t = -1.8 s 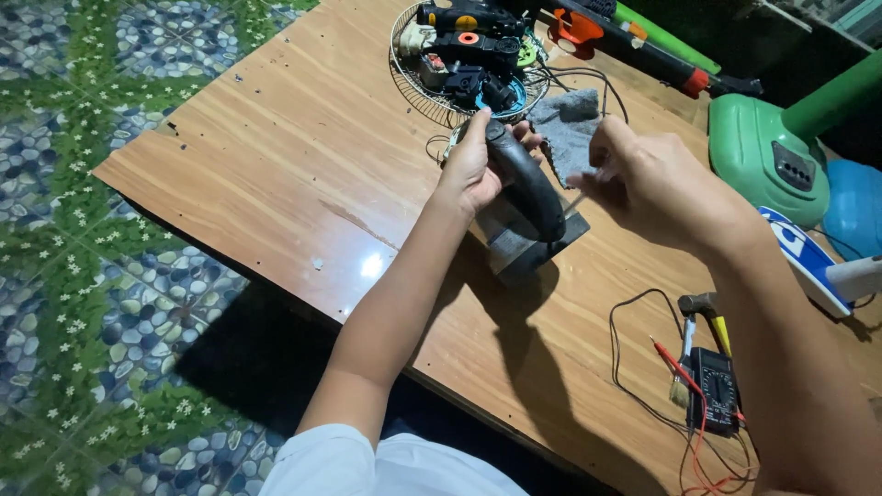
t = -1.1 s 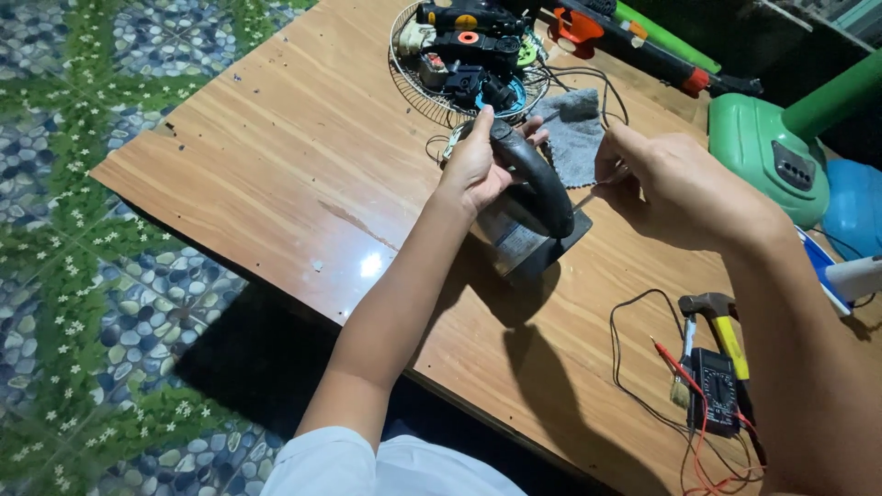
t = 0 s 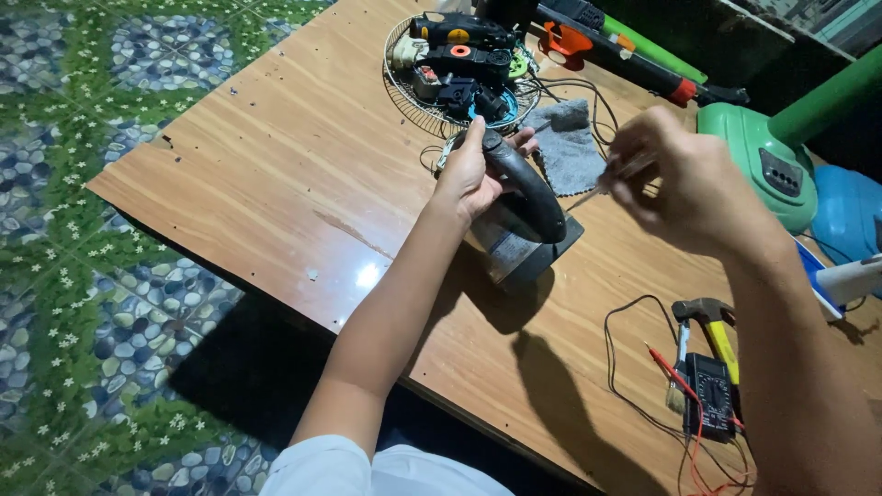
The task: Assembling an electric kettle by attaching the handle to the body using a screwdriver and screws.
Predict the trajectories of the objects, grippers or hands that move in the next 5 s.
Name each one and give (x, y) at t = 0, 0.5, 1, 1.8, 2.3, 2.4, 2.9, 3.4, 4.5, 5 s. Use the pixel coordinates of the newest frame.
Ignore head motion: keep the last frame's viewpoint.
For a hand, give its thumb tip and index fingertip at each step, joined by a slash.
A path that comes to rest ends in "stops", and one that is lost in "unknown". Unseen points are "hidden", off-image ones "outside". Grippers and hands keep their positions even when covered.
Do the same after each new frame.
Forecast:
steel electric kettle: (517, 223) (514, 225) (507, 222) (512, 222) (513, 222) (513, 222) (513, 221) (521, 234) (562, 267) (561, 279)
curved black handle cover: (533, 186) (533, 186) (570, 170) (588, 286) (580, 281) (581, 282) (594, 280) (587, 280) hidden hidden
left hand: (474, 119)/(499, 126) (473, 116)/(506, 130) (471, 119)/(502, 133) (470, 119)/(502, 126) (469, 121)/(501, 122) (469, 119)/(501, 121) (468, 118)/(506, 123) (459, 127)/(506, 151) (670, 313)/(668, 356) (658, 357)/(657, 363)
right hand: (620, 184)/(624, 141) (556, 231)/(576, 202) (568, 225)/(581, 209) (609, 310)/(613, 307) (601, 310)/(608, 307) (612, 309)/(612, 308) (610, 316)/(623, 302) (598, 299)/(607, 295) (691, 269)/(685, 255) (637, 304)/(644, 281)

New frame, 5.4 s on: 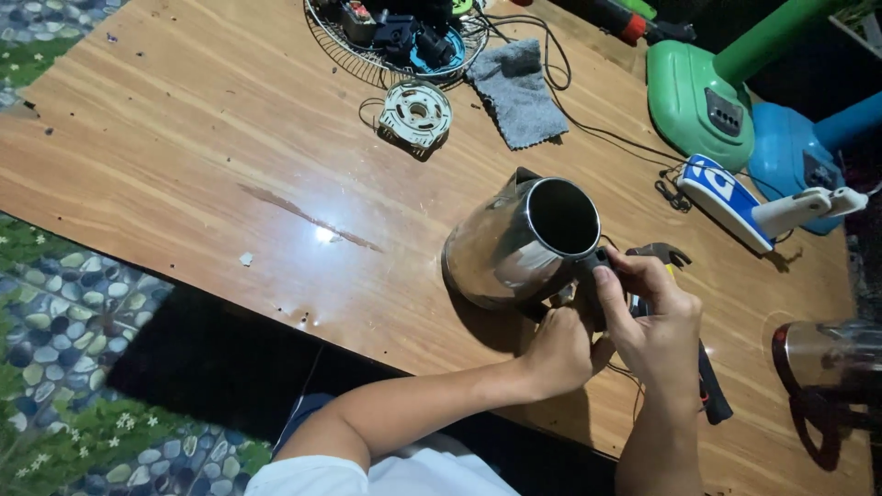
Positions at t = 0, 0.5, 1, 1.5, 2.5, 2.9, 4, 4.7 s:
steel electric kettle: (524, 245) (528, 233) (513, 214) (498, 207) (507, 200) (492, 196) (465, 164) (459, 169)
curved black handle cover: hidden hidden hidden hidden hidden (556, 249) (541, 163) (529, 162)
left hand: (616, 330)/(589, 347) (581, 310)/(580, 282) (588, 262)/(560, 284) (637, 205)/(585, 220) (606, 232)/(588, 222) (562, 170)/(545, 165) (486, 34)/(495, 70) (473, 33)/(488, 70)
right hand: (598, 273)/(608, 260) (611, 263)/(619, 250) (585, 233)/(595, 220) (613, 237)/(592, 244) (645, 241)/(580, 227) (535, 252)/(556, 242) (532, 187)/(554, 160) (518, 186)/(538, 166)

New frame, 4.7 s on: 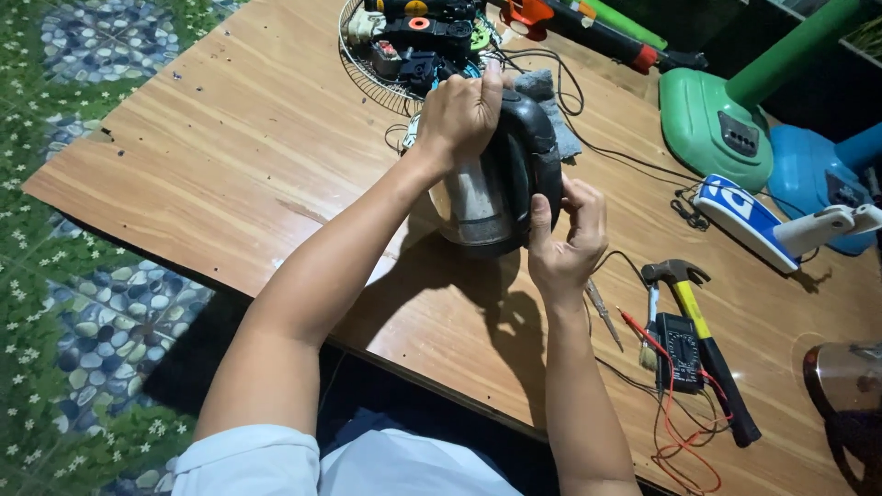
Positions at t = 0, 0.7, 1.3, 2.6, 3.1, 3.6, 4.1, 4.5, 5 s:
curved black handle cover: (546, 176) (540, 177) (539, 178) (531, 181) (536, 178) (530, 175) stops
right hand: (537, 198)/(555, 179) (530, 200)/(551, 180) (533, 200)/(553, 183) (520, 196)/(542, 178) (524, 197)/(545, 183) (518, 191)/(539, 179) (516, 196)/(541, 183) (517, 197)/(538, 189) (513, 194)/(535, 189)

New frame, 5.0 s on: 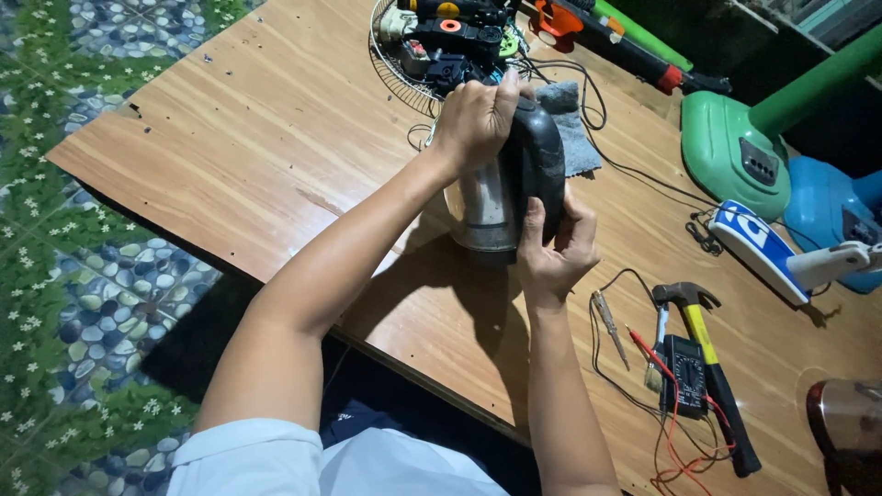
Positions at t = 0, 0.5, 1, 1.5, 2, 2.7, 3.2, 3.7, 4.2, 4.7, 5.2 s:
steel electric kettle: (489, 192) (493, 187) (491, 187) (493, 187) (494, 201) (492, 197) (496, 198) (496, 202) (501, 218) (499, 230) (498, 230)
curved black handle cover: (549, 185) (549, 177) (551, 172) (553, 173) (556, 163) (550, 181) (555, 177) (547, 170) (529, 170) (533, 174) (538, 184)
left hand: (513, 76)/(531, 115) (526, 78)/(542, 101) (524, 78)/(539, 103) (534, 80)/(549, 88) (549, 168)/(571, 99) (564, 119)/(573, 117) (584, 126)/(568, 127) (573, 117)/(549, 120) (535, 142)/(524, 139) (545, 140)/(531, 142) (557, 151)/(534, 153)
right hand: (536, 202)/(559, 198) (536, 202)/(556, 197) (539, 201)/(560, 192) (540, 202)/(559, 196) (543, 201)/(559, 195) (536, 207)/(555, 202) (543, 190)/(563, 189) (533, 180)/(556, 174) (517, 171)/(540, 162) stops

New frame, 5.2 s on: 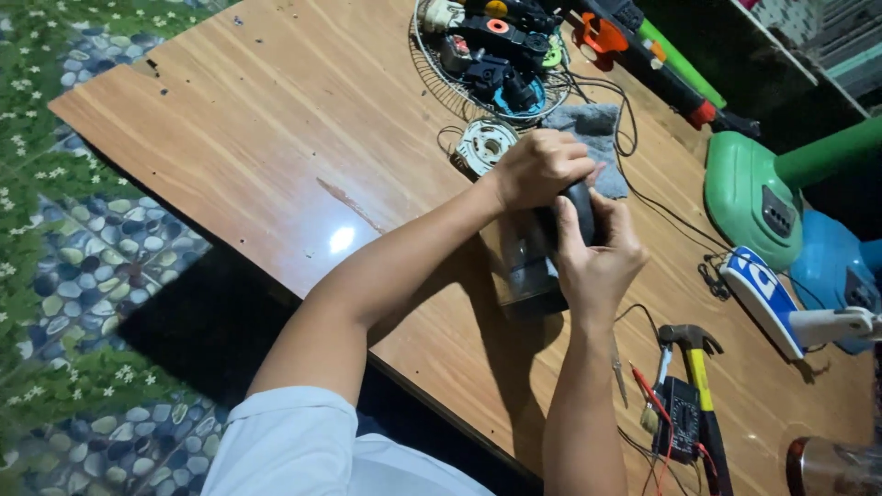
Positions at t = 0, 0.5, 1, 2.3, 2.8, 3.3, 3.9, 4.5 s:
steel electric kettle: (526, 248) (540, 248) (552, 246) (548, 261) (546, 260) (538, 264) (535, 259) (550, 255)
curved black handle cover: (580, 209) (595, 220) (597, 232) (586, 247) (585, 250) (575, 249) stops
clear-handled tester screwdriver: (619, 376) (619, 376) (619, 376) (619, 376) (619, 376) (619, 376) (619, 376) (618, 354)
small dark screw: hidden hidden (590, 314) (605, 271) (598, 271) hidden hidden hidden
left hand: (602, 175)/(576, 172) (610, 184)/(588, 180) (618, 160)/(593, 175) (604, 178)/(580, 191) (605, 176)/(579, 186) (598, 198)/(572, 190) (602, 194)/(571, 187) (601, 189)/(573, 187)
right hand: (563, 197)/(587, 188) (572, 215)/(623, 197) (595, 343)/(611, 324) (604, 281)/(612, 273) (595, 281)/(602, 275) (589, 279)/(601, 271) (596, 280)/(602, 275) (595, 335)/(617, 312)

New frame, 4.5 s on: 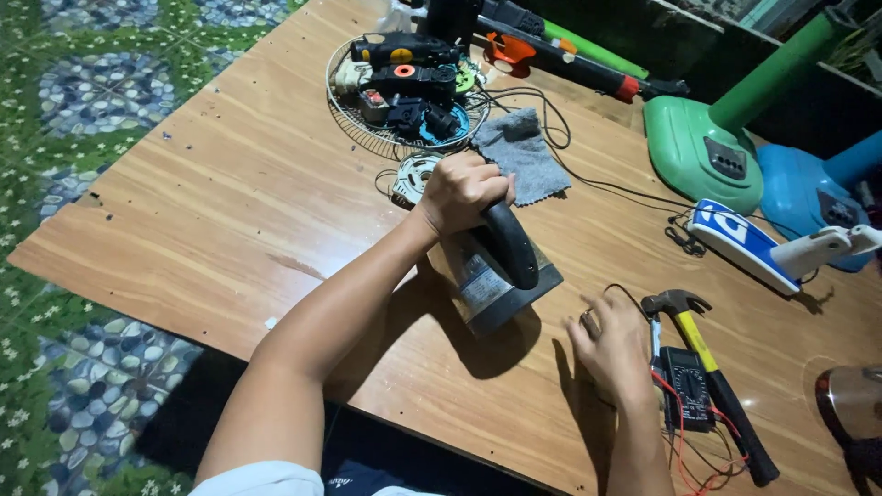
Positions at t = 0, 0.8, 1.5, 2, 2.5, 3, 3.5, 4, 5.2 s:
clear-handled tester screwdriver: (603, 343) (595, 318) (599, 246) (593, 239) (584, 238) (581, 240) (583, 239) (573, 237) (543, 242)
right hand: (569, 323)/(583, 295) (593, 322)/(601, 315) (625, 235)/(631, 219) (623, 228)/(627, 210) (605, 228)/(610, 207) (601, 227)/(600, 202) (605, 227)/(602, 201) (584, 226)/(594, 204) (552, 215)/(525, 188)

